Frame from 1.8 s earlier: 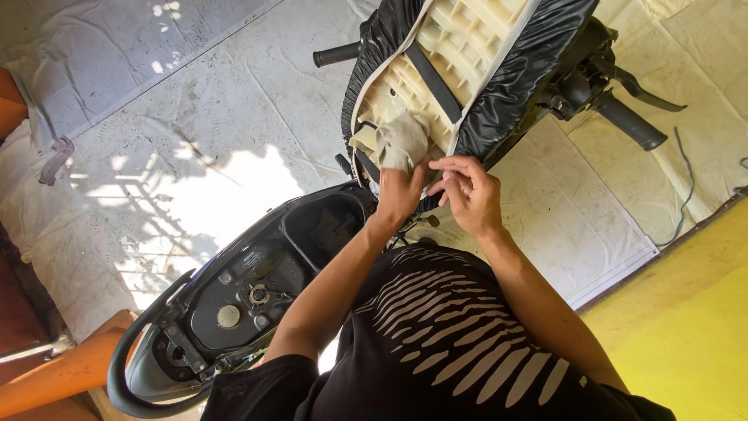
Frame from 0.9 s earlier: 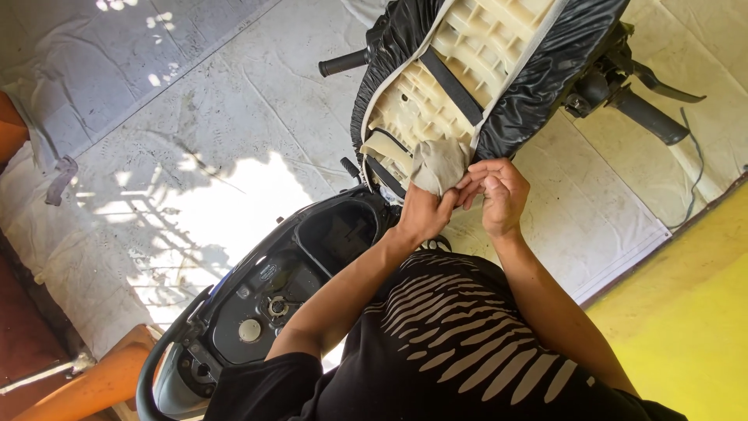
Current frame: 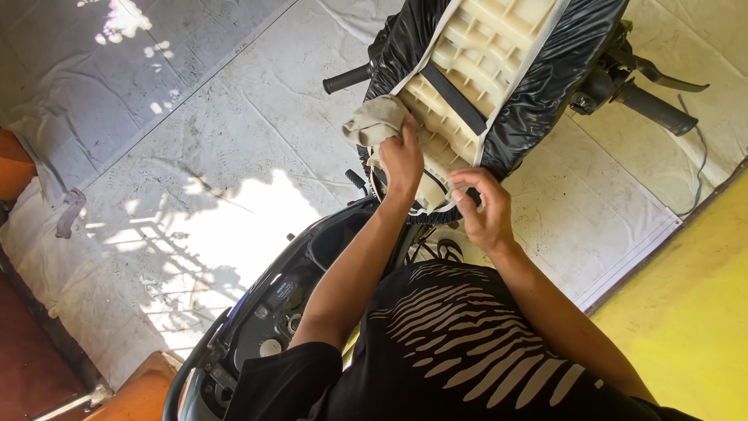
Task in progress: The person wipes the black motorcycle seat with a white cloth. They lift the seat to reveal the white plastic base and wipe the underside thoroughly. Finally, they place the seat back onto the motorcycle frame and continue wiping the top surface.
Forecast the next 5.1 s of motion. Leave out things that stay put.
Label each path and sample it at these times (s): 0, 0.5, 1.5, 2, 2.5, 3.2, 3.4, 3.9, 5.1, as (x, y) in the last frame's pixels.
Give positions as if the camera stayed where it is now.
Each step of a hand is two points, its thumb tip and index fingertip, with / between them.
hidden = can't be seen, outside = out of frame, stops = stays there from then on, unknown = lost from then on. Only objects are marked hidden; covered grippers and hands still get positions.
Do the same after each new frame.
white cloth: (374, 122) (376, 130) (344, 122) (389, 130) (420, 172) (405, 186) (410, 180) (514, 109) (453, 57)
left hand: (410, 117)/(418, 147) (414, 129)/(416, 133) (366, 110)/(378, 136) (427, 144)/(423, 140) (441, 178)/(442, 213) (392, 192)/(383, 205) (382, 174)/(384, 177) (455, 38)/(438, 12) outside
right hand: (457, 190)/(449, 180) (436, 203)/(430, 194) (443, 194)/(435, 202) (443, 195)/(434, 203) (445, 189)/(441, 208) (418, 174)/(419, 174) (415, 182)/(425, 169) (503, 117)/(529, 74) (446, 60)/(452, 33)

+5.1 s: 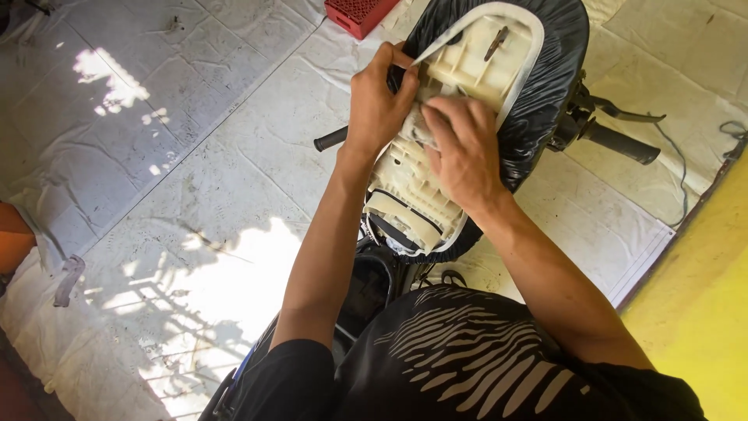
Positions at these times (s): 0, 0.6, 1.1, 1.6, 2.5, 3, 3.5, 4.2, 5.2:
white cloth: (423, 119) (419, 137) (433, 105) (432, 72) (461, 127) (418, 92) (419, 132) (415, 149) (425, 168)
left hand: (412, 74)/(405, 68) (412, 87)/(384, 66) (405, 71)/(398, 47) (404, 71)/(397, 46) (406, 91)/(385, 50) (388, 92)/(396, 67) (388, 93)/(392, 65) (391, 130)/(379, 96) (447, 158)/(435, 149)
right hand: (417, 121)/(421, 100) (436, 150)/(418, 131) (434, 117)/(430, 106) (424, 92)/(424, 77) (470, 127)/(480, 100) (411, 110)/(411, 104) (434, 141)/(435, 127) (432, 158)/(430, 144) (432, 201)/(427, 171)

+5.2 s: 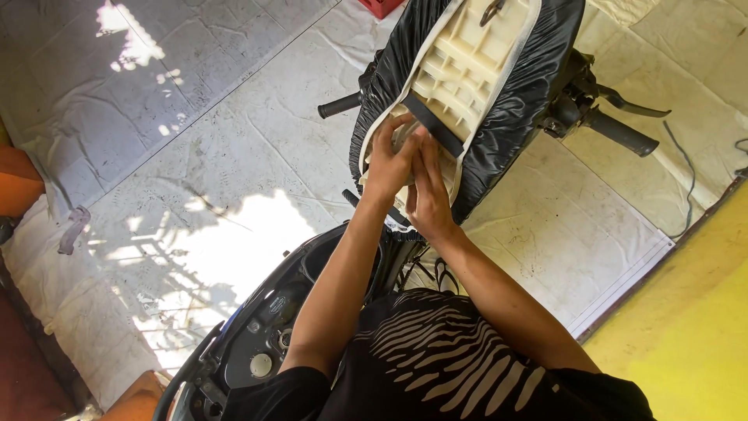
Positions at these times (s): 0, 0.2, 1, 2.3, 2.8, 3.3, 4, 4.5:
white cloth: (404, 140) (408, 160) (463, 85) (438, 83) (432, 118) (401, 70) (430, 107) (415, 142)
left hand: (425, 129)/(416, 121) (415, 143)/(408, 138) (471, 109)/(463, 79) (438, 95)/(429, 70) (419, 113)/(423, 98) (402, 82)/(393, 51) (426, 118)/(428, 99) (419, 153)/(418, 152)
right hand: (412, 174)/(405, 143) (405, 186)/(401, 153) (498, 130)/(517, 105) (497, 129)/(512, 118) (498, 133)/(514, 119) (485, 142)/(503, 118) (480, 145)/(502, 115) (488, 135)/(512, 109)

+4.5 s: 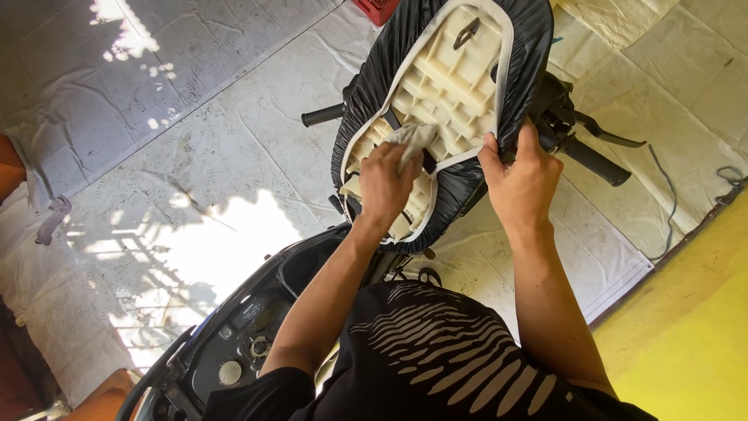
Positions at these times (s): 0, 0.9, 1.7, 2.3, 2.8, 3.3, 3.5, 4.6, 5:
white cloth: (414, 141) (429, 142) (420, 125) (445, 147) (439, 158) (454, 123) (459, 125) (446, 172) (462, 158)
left hand: (418, 152)/(417, 152) (433, 158)/(435, 149) (442, 140)/(437, 133) (457, 163)/(451, 164) (448, 145)/(444, 159) (470, 141)/(457, 151) (468, 138)/(454, 146) (453, 185)/(431, 196) (469, 176)/(447, 188)
right hand: (488, 138)/(513, 113) (505, 131)/(524, 111) (492, 137)/(514, 111) (493, 137)/(514, 114) (489, 138)/(509, 117) (489, 140)/(510, 120) (491, 138)/(510, 119) (492, 138)/(508, 128) (497, 137)/(514, 129)

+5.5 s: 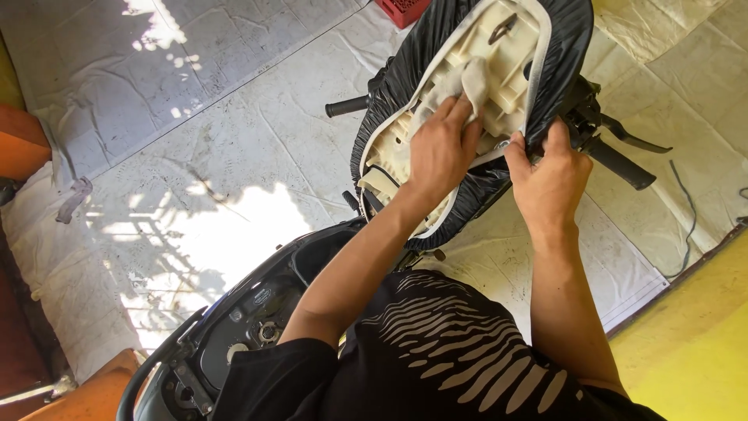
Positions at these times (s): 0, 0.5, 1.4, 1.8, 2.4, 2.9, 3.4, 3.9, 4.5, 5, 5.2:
white cloth: (460, 89) (436, 96) (461, 104) (464, 108) (454, 66) (456, 83) (437, 98) (462, 98) (478, 125) (488, 110) (471, 112)
left hand: (479, 115)/(472, 119) (458, 125)/(448, 128) (472, 129)/(471, 104) (469, 110)/(463, 91) (461, 87)/(473, 29) (474, 101)/(468, 45) (439, 104)/(442, 85) (504, 130)/(510, 101) (484, 123)/(503, 115) (495, 137)/(509, 103) (486, 141)/(499, 97)
right hand: (519, 137)/(537, 128) (511, 141)/(540, 118) (513, 150)/(554, 110) (510, 149)/(551, 110) (499, 163)/(537, 121) (506, 162)/(547, 120) (503, 159)/(548, 118) (502, 161)/(546, 121) (500, 156)/(539, 130) (512, 164)/(536, 127) (505, 164)/(528, 127)

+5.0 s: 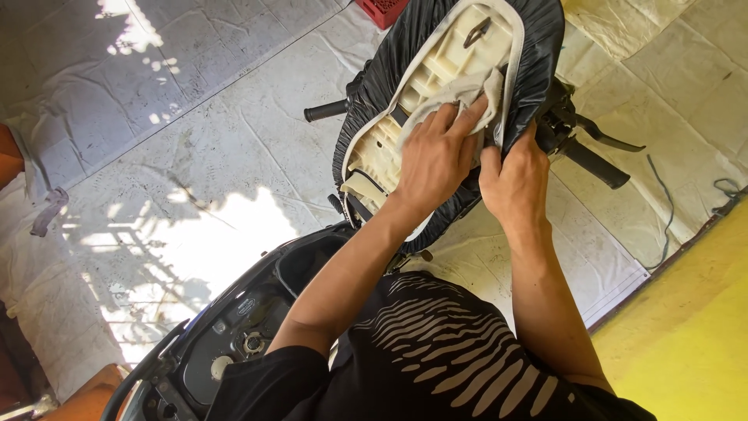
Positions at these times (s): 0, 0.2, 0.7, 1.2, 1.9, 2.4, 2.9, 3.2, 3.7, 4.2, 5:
white cloth: (463, 101) (446, 103) (437, 136) (384, 168) (388, 186) (392, 206) (383, 188) (383, 197) (380, 199) (390, 227) (384, 218)
left hand: (471, 127)/(483, 92) (464, 131)/(473, 87) (440, 163)/(463, 142) (354, 160)/(369, 155) (400, 208)/(400, 205) (387, 192)/(392, 193) (368, 179)/(369, 186) (381, 190)/(383, 190) (363, 175)/(369, 175) (384, 201)/(393, 214) (365, 214)/(362, 218)
right hand: (489, 152)/(511, 115) (483, 153)/(503, 115) (484, 148)/(508, 107) (501, 141)/(538, 99) (411, 215)/(408, 186) (389, 223)/(403, 194) (404, 221)/(399, 192) (405, 222)/(395, 202) (400, 224)/(388, 204) (403, 218)/(394, 210) (405, 201)/(409, 205)

